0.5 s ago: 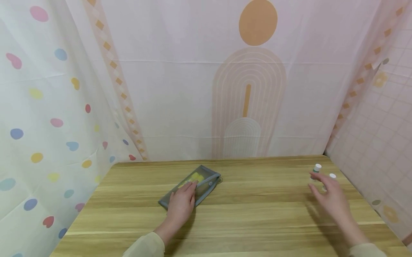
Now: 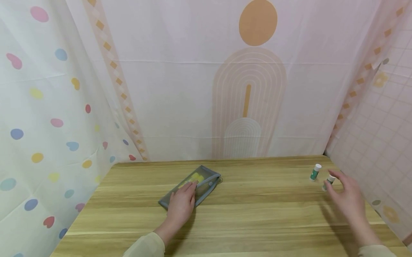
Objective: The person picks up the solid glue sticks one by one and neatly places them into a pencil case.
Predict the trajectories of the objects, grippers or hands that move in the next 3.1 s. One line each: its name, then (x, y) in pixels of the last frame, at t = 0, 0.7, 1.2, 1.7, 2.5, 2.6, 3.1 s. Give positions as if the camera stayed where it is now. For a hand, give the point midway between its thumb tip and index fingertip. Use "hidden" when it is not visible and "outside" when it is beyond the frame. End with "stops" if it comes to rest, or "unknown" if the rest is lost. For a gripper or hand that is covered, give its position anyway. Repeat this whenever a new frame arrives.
right hand: (316, 176) (327, 172) (326, 173) (323, 174) stops

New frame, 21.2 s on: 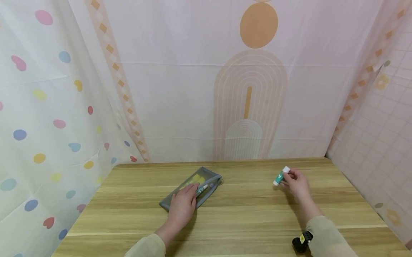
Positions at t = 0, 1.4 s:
green and white glue stick: (281, 176) (241, 188)
right hand: (273, 173) (235, 182)

